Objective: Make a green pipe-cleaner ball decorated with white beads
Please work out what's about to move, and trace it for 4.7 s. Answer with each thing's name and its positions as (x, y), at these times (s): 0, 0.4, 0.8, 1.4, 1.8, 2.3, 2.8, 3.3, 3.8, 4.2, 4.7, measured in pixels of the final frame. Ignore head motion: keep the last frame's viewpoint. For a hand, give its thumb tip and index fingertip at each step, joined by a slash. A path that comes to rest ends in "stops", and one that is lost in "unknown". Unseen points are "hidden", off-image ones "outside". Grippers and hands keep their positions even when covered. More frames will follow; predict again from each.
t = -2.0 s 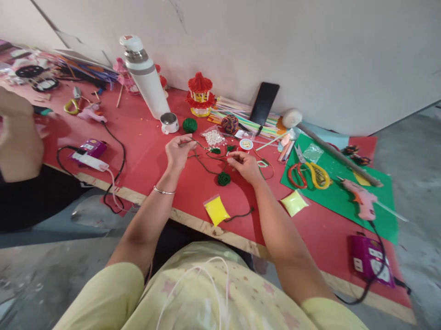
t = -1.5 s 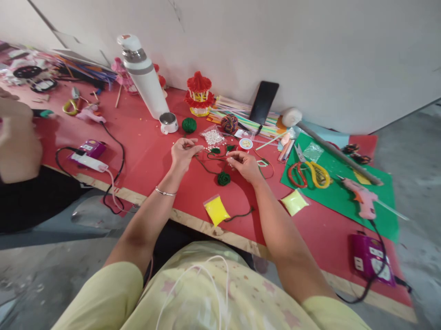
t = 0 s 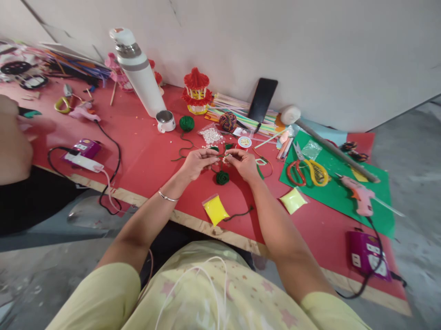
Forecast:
left hand: (219, 159)/(217, 155) (224, 161)/(221, 164) (220, 161)/(217, 161) (216, 158)/(216, 158) (216, 159)/(217, 157) (224, 161)/(221, 164) (218, 151)/(219, 159) (222, 157)/(220, 162) (221, 155)/(218, 161) (222, 160)/(219, 163) (224, 159)/(222, 165)
right hand: (226, 157)/(225, 153) (223, 157)/(222, 154) (221, 159)/(219, 156) (223, 157)/(220, 149) (223, 158)/(221, 155) (227, 155)/(226, 151) (223, 161)/(220, 160) (223, 164)/(223, 163) (223, 162)/(224, 160) stops

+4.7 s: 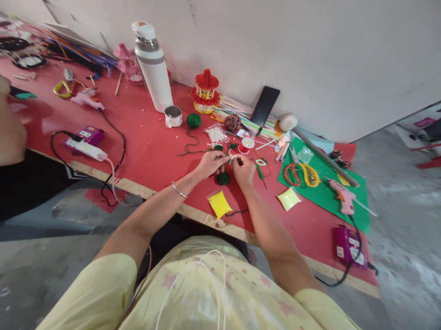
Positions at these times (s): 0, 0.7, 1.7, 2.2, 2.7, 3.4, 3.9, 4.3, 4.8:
left hand: (231, 157)/(228, 163) (226, 155)/(224, 159) (219, 152)/(216, 154) (218, 170)/(220, 168) unknown
right hand: (233, 157)/(231, 158) (231, 159)/(231, 158) (234, 161)/(232, 159) (230, 168)/(226, 166) (232, 173)/(229, 171) (236, 175)/(232, 173) (234, 182)/(230, 179) (228, 176)/(226, 163) (232, 171)/(229, 167)

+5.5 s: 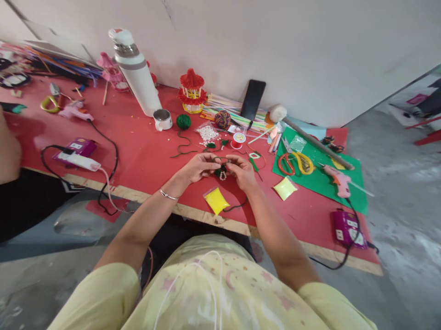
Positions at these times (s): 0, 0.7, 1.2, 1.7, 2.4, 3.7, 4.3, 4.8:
left hand: (221, 166)/(219, 163) (224, 164)/(220, 165) (225, 167)/(215, 165) (222, 165)/(216, 164) (223, 167)/(216, 164) (222, 162)/(216, 163) (216, 158)/(212, 162) (217, 159)/(207, 160)
right hand: (227, 164)/(227, 157) (226, 162)/(223, 153) (226, 159)/(228, 162) (226, 169)/(229, 178) (224, 188)/(226, 185) (237, 164)/(236, 161) (228, 167)/(229, 170) (239, 156)/(241, 162)

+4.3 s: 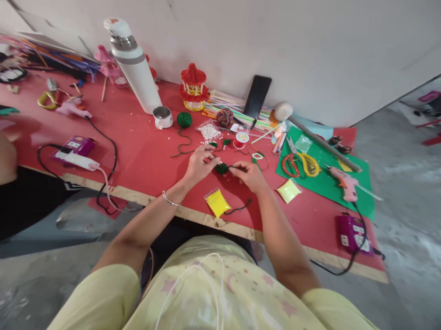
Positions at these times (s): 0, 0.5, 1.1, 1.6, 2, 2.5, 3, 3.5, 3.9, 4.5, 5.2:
left hand: (217, 159)/(213, 163) (219, 160)/(208, 161) (223, 167)/(218, 171) (225, 172)/(224, 168) (220, 163)/(223, 164) (220, 161)/(215, 165) (221, 158)/(214, 164) (221, 161)/(218, 165) (219, 163)/(216, 165) (219, 161)/(216, 166) (222, 168)/(219, 171)
right hand: (230, 169)/(231, 171) (242, 157)/(244, 163) (247, 154)/(247, 161) (213, 172)/(212, 174) (226, 154)/(229, 159) (219, 167)/(220, 164) (222, 163)/(224, 160) (227, 170)/(227, 172) (243, 161)/(243, 166) (250, 150)/(250, 158) (228, 174)/(226, 176)

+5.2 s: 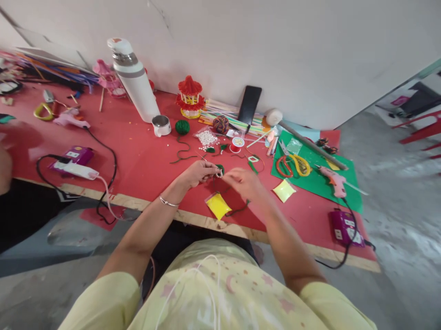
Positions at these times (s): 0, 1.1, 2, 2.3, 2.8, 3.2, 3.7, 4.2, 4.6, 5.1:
red and yellow handled scissors: (291, 161) (288, 158) (248, 191) (245, 192) (244, 190) (243, 189) (243, 188) stops
left hand: (222, 171)/(219, 174) (220, 167)/(217, 169) (218, 166)/(217, 167) (218, 165)/(216, 164) (219, 165)/(216, 168) stops
right hand: (227, 176)/(226, 178) (292, 151)/(293, 146) (240, 182)/(234, 192) (237, 178)/(228, 189) (236, 177)/(227, 186) (237, 176)/(227, 185) (238, 176)/(226, 186) (240, 174)/(225, 185) stops

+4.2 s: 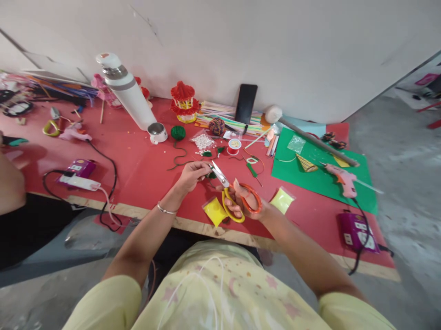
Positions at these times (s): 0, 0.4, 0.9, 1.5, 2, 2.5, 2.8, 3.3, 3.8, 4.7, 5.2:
green ball with white bead loop: (212, 174) (214, 174) (213, 176) (212, 175) (216, 172) (217, 172) (217, 172) (218, 172) (212, 170) (210, 165) (213, 167)
red and yellow handled scissors: (235, 194) (235, 195) (232, 194) (232, 194) (233, 196) (232, 196) (231, 196) (228, 195) (253, 183) (286, 167) (286, 167)
left hand: (211, 169)/(208, 174) (213, 170)/(210, 175) (212, 172)/(210, 175) (210, 172)/(207, 177) (211, 172)/(209, 177) (212, 172)/(209, 176) (211, 172)/(209, 177) (212, 173)/(209, 178) (212, 170)/(211, 172) (201, 162)/(201, 162) (204, 162)/(204, 161)

